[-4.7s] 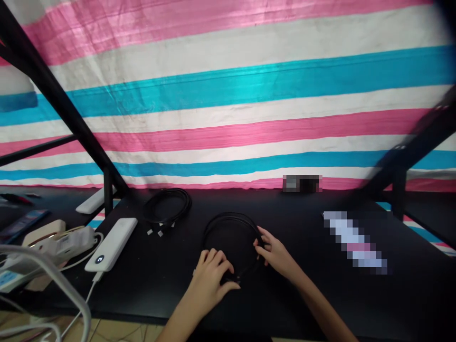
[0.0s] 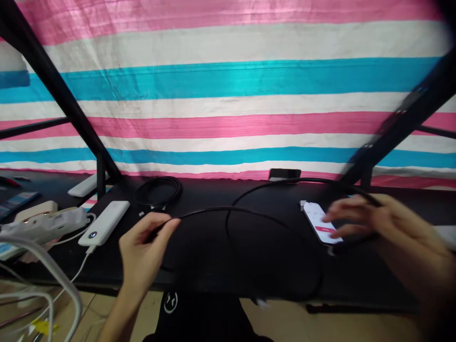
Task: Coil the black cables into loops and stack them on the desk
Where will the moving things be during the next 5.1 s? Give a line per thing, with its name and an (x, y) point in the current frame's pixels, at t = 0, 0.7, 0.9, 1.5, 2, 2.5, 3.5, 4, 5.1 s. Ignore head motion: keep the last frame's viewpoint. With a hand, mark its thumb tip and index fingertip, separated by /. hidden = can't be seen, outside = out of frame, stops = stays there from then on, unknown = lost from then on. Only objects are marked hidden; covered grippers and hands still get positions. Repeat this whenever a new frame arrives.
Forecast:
black cable with plugs: (274, 233) (227, 214) (240, 208) (239, 225) (232, 217) (241, 206) (232, 239) (218, 238) (228, 240)
left hand: (173, 219)/(169, 225) (220, 196)/(210, 199) (212, 198)/(200, 180) (218, 203)/(217, 210) (199, 190)/(191, 214) (200, 195)/(190, 214) (220, 239)/(217, 252) (191, 232)/(182, 254) (197, 233)/(182, 255)
right hand: (373, 206)/(344, 204) (267, 196)/(261, 208) (287, 191)/(276, 198) (266, 210)/(266, 202) (256, 205)/(259, 204) (291, 185)/(302, 207) (220, 228)/(219, 201) (237, 215)/(263, 234) (255, 219)/(272, 237)

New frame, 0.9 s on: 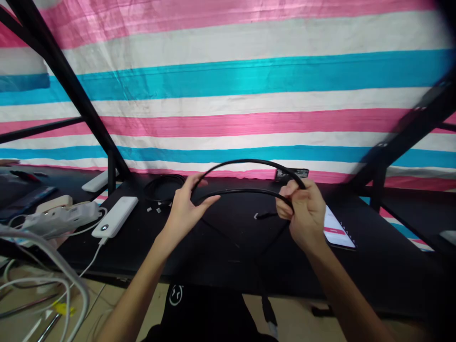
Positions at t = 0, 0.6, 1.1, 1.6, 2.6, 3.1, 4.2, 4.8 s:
black cable with plugs: (246, 204) (245, 220) (237, 213) (247, 202) (237, 233) (224, 233) (234, 235) (235, 249)
left hand: (218, 194)/(207, 177) (224, 199)/(223, 206) (206, 186)/(198, 209) (206, 191)/(197, 209) (226, 233)/(223, 245) (198, 225)/(189, 246) (203, 227)/(189, 247) (228, 228)/(227, 230)
right hand: (294, 188)/(282, 194) (272, 207)/(272, 199) (262, 202)/(265, 202) (298, 182)/(309, 204) (226, 223)/(225, 196) (242, 211)/(269, 230) (261, 215)/(278, 234) (239, 240)/(228, 231)

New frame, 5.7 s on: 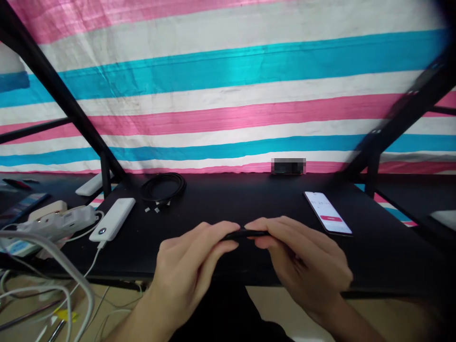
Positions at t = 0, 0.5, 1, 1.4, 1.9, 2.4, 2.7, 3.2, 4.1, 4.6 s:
black cable with plugs: (246, 242) (219, 223) (237, 232) (244, 241) (246, 240) (241, 250) (238, 234) (245, 237) (238, 239) (237, 243)
left hand: (221, 241)/(238, 226) (167, 210)/(172, 219) (203, 211)/(206, 223) (211, 228)/(211, 240) (240, 239)/(229, 253) (243, 233)/(221, 250) (220, 214)/(199, 237) (217, 223)/(205, 252) (241, 220)/(237, 241) (237, 230)/(226, 252)
right hand: (258, 230)/(241, 231) (248, 225)/(263, 186) (276, 209)/(265, 220) (271, 217)/(261, 227) (251, 238)/(248, 219) (247, 231)/(254, 245) (248, 226)/(254, 223) (265, 219)/(262, 216) (241, 220)/(242, 214) (241, 228)/(254, 235)

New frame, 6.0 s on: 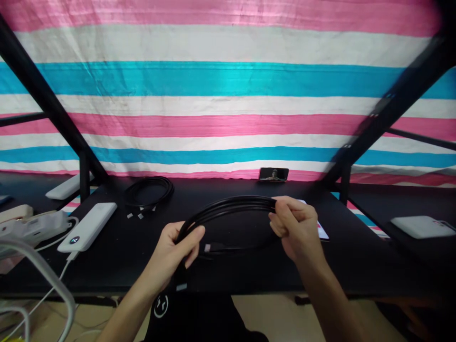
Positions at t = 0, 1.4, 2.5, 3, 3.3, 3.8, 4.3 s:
black cable with plugs: (232, 223) (216, 212) (215, 205) (215, 191) stops
black cable with plugs: (147, 194) (147, 194) (147, 194) (147, 194) (147, 194) (149, 190) (122, 182)
left hand: (202, 223)/(184, 254) (198, 207)/(192, 198) (213, 220)/(217, 220) (223, 205)/(221, 199) (187, 196)/(183, 189) (161, 195)/(158, 193) (139, 184)/(137, 181)
right hand: (272, 198)/(264, 208) (233, 207)/(232, 200) (237, 206)/(237, 202) (239, 205)/(237, 203) (239, 206)/(237, 204) stops

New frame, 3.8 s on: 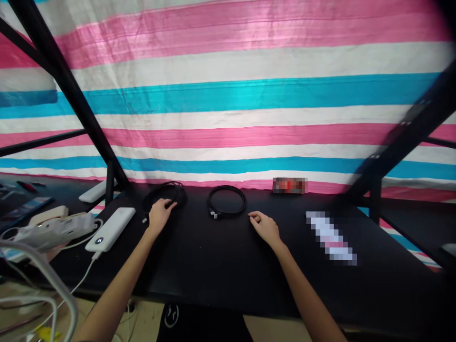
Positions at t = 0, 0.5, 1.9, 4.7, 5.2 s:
black cable with plugs: (164, 198) (142, 189) (220, 256) (205, 235) (226, 250)
left hand: (175, 203)/(172, 200) (156, 191)/(154, 188) (233, 304)/(243, 291) (40, 236)/(44, 227) (25, 233)/(36, 224)
right hand: (252, 218)/(249, 216) (251, 221)/(249, 218) (225, 263)/(214, 255) unknown

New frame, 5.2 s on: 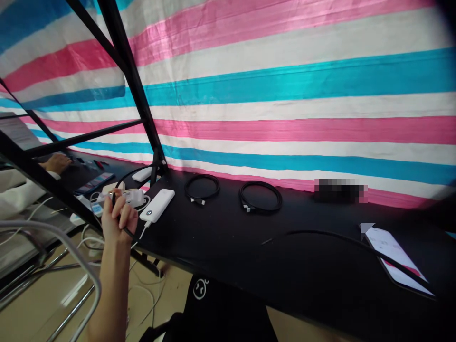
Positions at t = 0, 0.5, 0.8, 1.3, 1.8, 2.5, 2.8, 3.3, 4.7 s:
black cable with plugs: (264, 243) (263, 231) (252, 217) (252, 222) (289, 235) (290, 244) (279, 218) (278, 246) (298, 280)
left hand: (112, 196)/(120, 190) (168, 201)/(181, 208) (196, 214)/(199, 224) (214, 199)/(222, 208) (258, 215)/(259, 217) (261, 217)/(257, 225) (238, 200)/(222, 223) (239, 209)/(246, 221) (296, 266)/(273, 291)

